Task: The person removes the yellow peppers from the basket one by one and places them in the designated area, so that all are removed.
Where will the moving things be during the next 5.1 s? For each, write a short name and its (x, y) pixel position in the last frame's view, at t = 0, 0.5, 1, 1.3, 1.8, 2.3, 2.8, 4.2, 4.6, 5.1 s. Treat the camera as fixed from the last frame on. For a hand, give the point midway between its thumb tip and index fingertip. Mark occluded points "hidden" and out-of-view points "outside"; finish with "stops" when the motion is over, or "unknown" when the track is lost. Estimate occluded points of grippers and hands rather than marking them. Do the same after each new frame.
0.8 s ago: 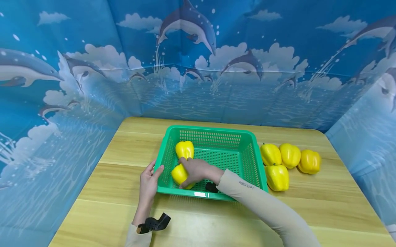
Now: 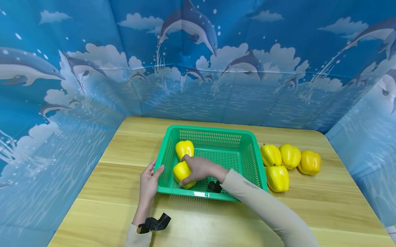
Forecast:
yellow bell pepper: (184, 174) (185, 167) (189, 157) (194, 152) (207, 146) (232, 141) (269, 144) (307, 175) (304, 178) (302, 180)
right hand: (187, 173) (189, 164) (196, 155) (200, 151) (213, 144) (240, 140) (279, 144) (319, 173) (316, 177) (314, 179)

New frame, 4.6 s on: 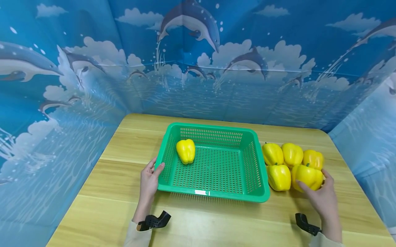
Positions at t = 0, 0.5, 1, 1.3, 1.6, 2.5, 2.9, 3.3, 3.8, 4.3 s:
right hand: (318, 175) (316, 177) (314, 176) (313, 176) (313, 176) (313, 176) (314, 161) (283, 134) (228, 130) (201, 138)

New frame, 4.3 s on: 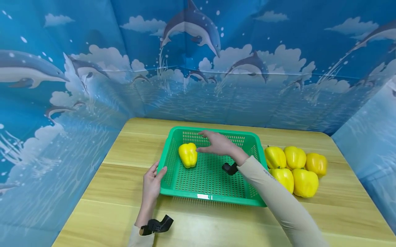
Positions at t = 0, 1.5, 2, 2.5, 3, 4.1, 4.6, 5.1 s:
yellow bell pepper: (188, 155) (190, 154) (193, 147) (203, 140) (238, 132) (336, 175) (336, 184) (331, 188)
right hand: (203, 141) (193, 151) (197, 143) (208, 136) (244, 129) (345, 169) (348, 178) (344, 182)

